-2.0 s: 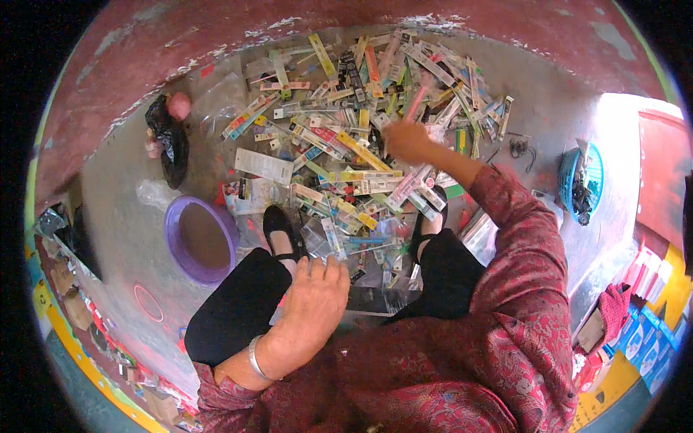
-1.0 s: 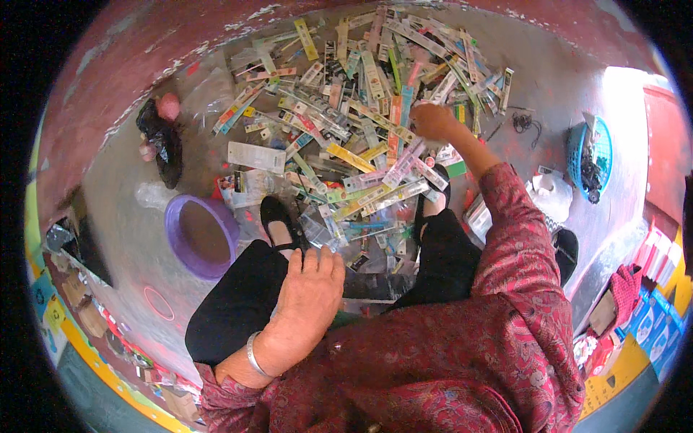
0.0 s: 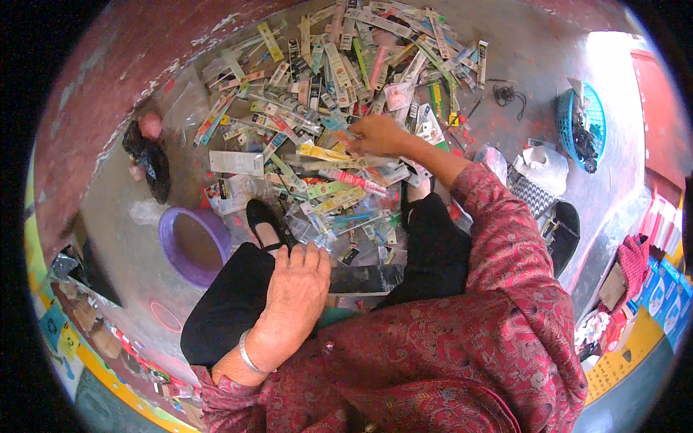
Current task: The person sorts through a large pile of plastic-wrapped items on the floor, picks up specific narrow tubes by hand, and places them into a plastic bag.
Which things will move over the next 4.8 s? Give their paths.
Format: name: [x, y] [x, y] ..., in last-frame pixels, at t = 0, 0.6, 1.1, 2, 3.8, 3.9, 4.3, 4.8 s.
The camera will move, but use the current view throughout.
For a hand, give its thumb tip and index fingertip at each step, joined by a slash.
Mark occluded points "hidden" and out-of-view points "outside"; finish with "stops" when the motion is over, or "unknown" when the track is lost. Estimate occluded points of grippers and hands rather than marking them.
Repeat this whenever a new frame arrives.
orange pen refill pack: [345, 139] [323, 140] stops
white wiping cloth: hidden hidden hidden hidden [409, 105] [409, 104] [412, 165] [396, 179]
small square pink packet: [398, 96] hidden hidden hidden [358, 94] [335, 98] stops
left hand: [319, 281]/[320, 250] [325, 274]/[328, 250] [324, 274]/[328, 250] [322, 277]/[326, 250] [323, 282]/[328, 258] stops
right hand: [349, 148]/[358, 141] [376, 80]/[370, 62] [372, 121]/[360, 107] [393, 130]/[382, 108] [381, 82]/[387, 82] [382, 82]/[388, 80] [381, 156]/[401, 147] [368, 163]/[385, 158]

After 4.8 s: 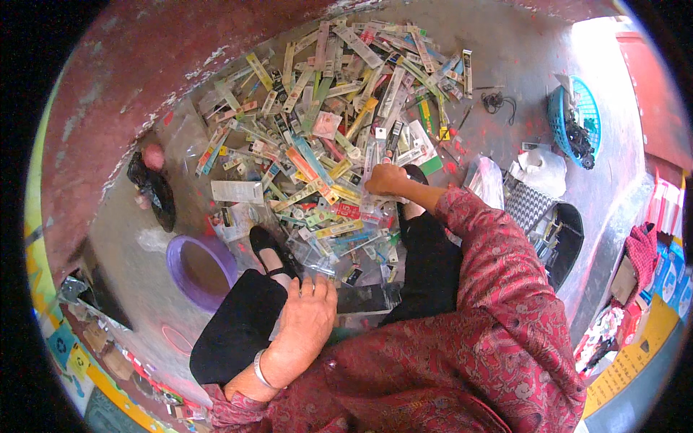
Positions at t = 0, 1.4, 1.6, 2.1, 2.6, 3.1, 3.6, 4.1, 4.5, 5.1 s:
red and white 0.5 pen refill pack: [371, 179] [329, 155] [314, 173] [333, 302] [406, 398] [309, 406] [326, 419] [296, 362] [340, 398] [358, 409]
white wiping cloth: [392, 198] [372, 192] [356, 206] [399, 285] [468, 238] [550, 169] [554, 157] [360, 278] [407, 299] [524, 196]
left hand: [326, 305]/[327, 283] [318, 297]/[313, 267] [307, 258]/[277, 217] [356, 307]/[355, 241] [359, 327]/[367, 296] [320, 353]/[333, 311] [320, 367]/[334, 305] [332, 319]/[329, 282] [361, 344]/[370, 316] [346, 360]/[361, 323]
right hand: [363, 185]/[379, 179] [337, 187]/[345, 189] [316, 195]/[321, 201] [353, 274]/[359, 249] [303, 349]/[320, 345] [602, 106]/[582, 108] [604, 107]/[595, 106] [338, 279]/[346, 210] [362, 276]/[375, 242] [563, 140]/[569, 136]

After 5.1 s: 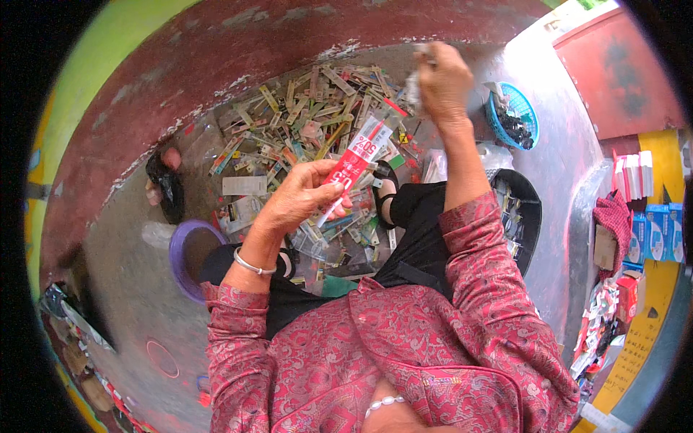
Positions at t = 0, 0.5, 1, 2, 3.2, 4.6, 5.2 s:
red and white 0.5 pen refill pack: [355, 162] [332, 119] [274, 109] [334, 148] [329, 171] [328, 142] [321, 120]
white wiping cloth: [415, 87] [421, 121] [340, 167] [399, 124] [334, 135] [375, 105] [349, 129]
left hand: [344, 186]/[352, 174] [271, 129]/[306, 131] [276, 108]/[296, 94] [329, 145]/[344, 136] [337, 181]/[346, 136] [321, 143]/[333, 119] [316, 143]/[313, 112]
right hand: [416, 59]/[420, 58] [390, 79]/[386, 86] [333, 122]/[322, 135] [376, 73]/[358, 92] [330, 92]/[338, 87] [373, 58]/[382, 60] [319, 96]/[328, 103]

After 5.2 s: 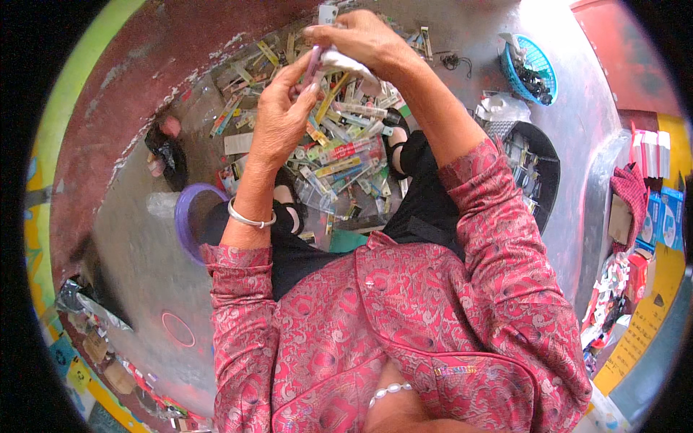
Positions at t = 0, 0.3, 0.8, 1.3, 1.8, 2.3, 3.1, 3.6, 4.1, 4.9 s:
red and white 0.5 pen refill pack: [315, 60] [308, 85] [244, 78] [201, 109] [195, 112] [209, 110] [247, 56] [255, 47] [255, 46] [321, 45]
orange pen refill pack: hidden hidden [305, 122] [305, 122] [305, 122] [326, 103] [293, 43] [330, 29] [369, 2] [333, 122]
blue pen refill pack: hidden hidden hidden hidden [305, 103] [296, 76] [279, 21] [297, 42] [302, 51] [357, 59]
yellow pen refill pack: [331, 95] [331, 95] [331, 95] [331, 95] [331, 95] [334, 139] [290, 81] [306, 72] [285, 91] [322, 77]
white wiping cloth: [349, 67] [358, 69] [369, 49] [358, 91] [352, 116] [348, 132] [352, 111] [386, 78] [400, 79] [432, 93]
left hand: [310, 84]/[305, 52] [314, 92]/[326, 101] [266, 79]/[271, 59] [205, 82]/[220, 73] [192, 98]/[204, 90] [217, 86]/[229, 76] [289, 59]/[289, 51] [296, 40]/[301, 36] [297, 55]/[303, 48] [339, 74]/[350, 81]
right hand: [311, 34]/[324, 43] [307, 45]/[299, 43] [326, 4]/[327, 20] [365, 110]/[369, 110] [312, 127]/[318, 121] [327, 127]/[334, 123] [307, 82]/[313, 79] [342, 51]/[343, 56] [356, 47]/[355, 46] [379, 78]/[383, 69]

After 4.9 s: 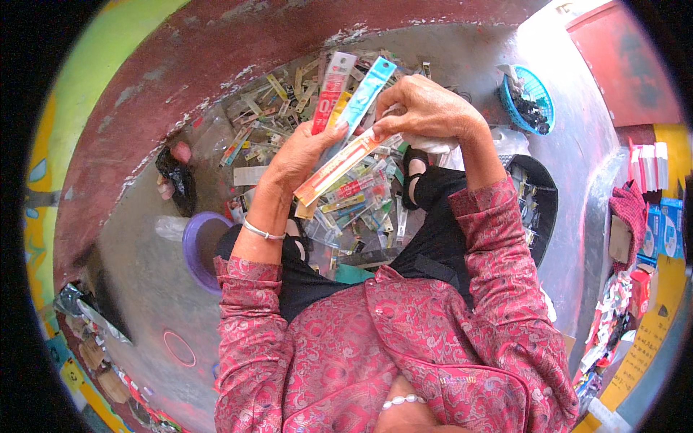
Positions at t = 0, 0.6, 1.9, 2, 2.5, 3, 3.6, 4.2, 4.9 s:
red and white 0.5 pen refill pack: [330, 95] [305, 84] [299, 94] [297, 92] [325, 81] [308, 95] [326, 98] [325, 110] [308, 105]
orange pen refill pack: [340, 165] [343, 120] [350, 149] [342, 152] [340, 167] [343, 139] [346, 155] [342, 149] [343, 144]
blue pen refill pack: [363, 101] [336, 81] [347, 164] hidden hidden hidden hidden hidden [349, 161]
yellow pen refill pack: [331, 128] [315, 122] [325, 128] [321, 125] [328, 158] [332, 134] [353, 111] [345, 121] [336, 120]
white wiping cloth: [431, 143] [420, 123] [384, 148] [375, 152] [372, 153] [381, 136] [354, 123] [379, 125] [406, 129]
left hand: [347, 125]/[356, 130] [340, 114]/[345, 109] [323, 99]/[342, 103] [319, 98]/[342, 104] [327, 98]/[353, 116] [323, 101]/[347, 115] [356, 139]/[358, 123] [354, 142]/[356, 137] [342, 137]/[351, 130]
right hand: [383, 130]/[387, 119] [381, 83]/[377, 92] [343, 120]/[338, 123] [338, 123]/[333, 124] [336, 132]/[336, 131] [353, 102]/[352, 103] [372, 84]/[374, 73] [376, 79]/[380, 62] [373, 64]/[351, 85]

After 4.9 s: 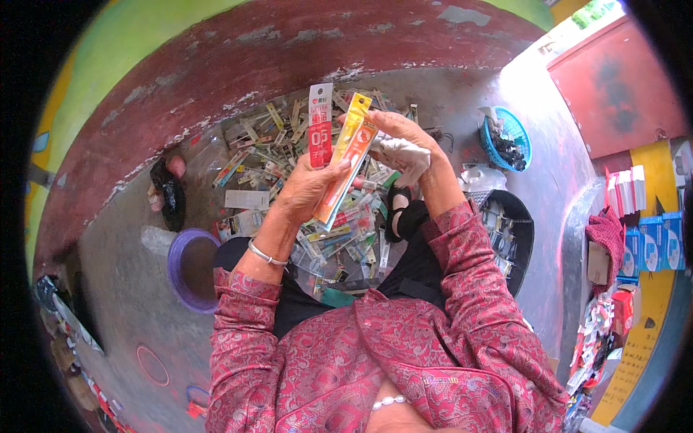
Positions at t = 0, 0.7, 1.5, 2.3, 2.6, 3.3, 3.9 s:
red and white 0.5 pen refill pack: [321, 130] [328, 132] [336, 140] [315, 134] [354, 124] [336, 136] [330, 134]
orange pen refill pack: [346, 168] [359, 151] [355, 177] [340, 146] [371, 140] [354, 139] [347, 155]
blue pen refill pack: [342, 189] [354, 177] hidden [353, 126] [388, 130] [374, 119] hidden
yellow pen refill pack: [342, 146] [353, 135] [351, 161] [330, 128] [363, 126] [346, 128] [344, 130]
white wiping cloth: [402, 158] [400, 150] [368, 133] [378, 160] [419, 144] [384, 162] [363, 158]
left hand: [348, 160]/[354, 156] [351, 157]/[359, 154] [363, 178]/[362, 170] [351, 155]/[353, 144] [377, 151]/[381, 144] [360, 162]/[361, 159] [356, 162]/[357, 156]
right hand: [379, 100]/[358, 117] [371, 119]/[369, 119] [381, 104]/[379, 92] [353, 130]/[360, 135] [393, 111]/[388, 110] [353, 129]/[351, 129] [374, 104]/[378, 99]

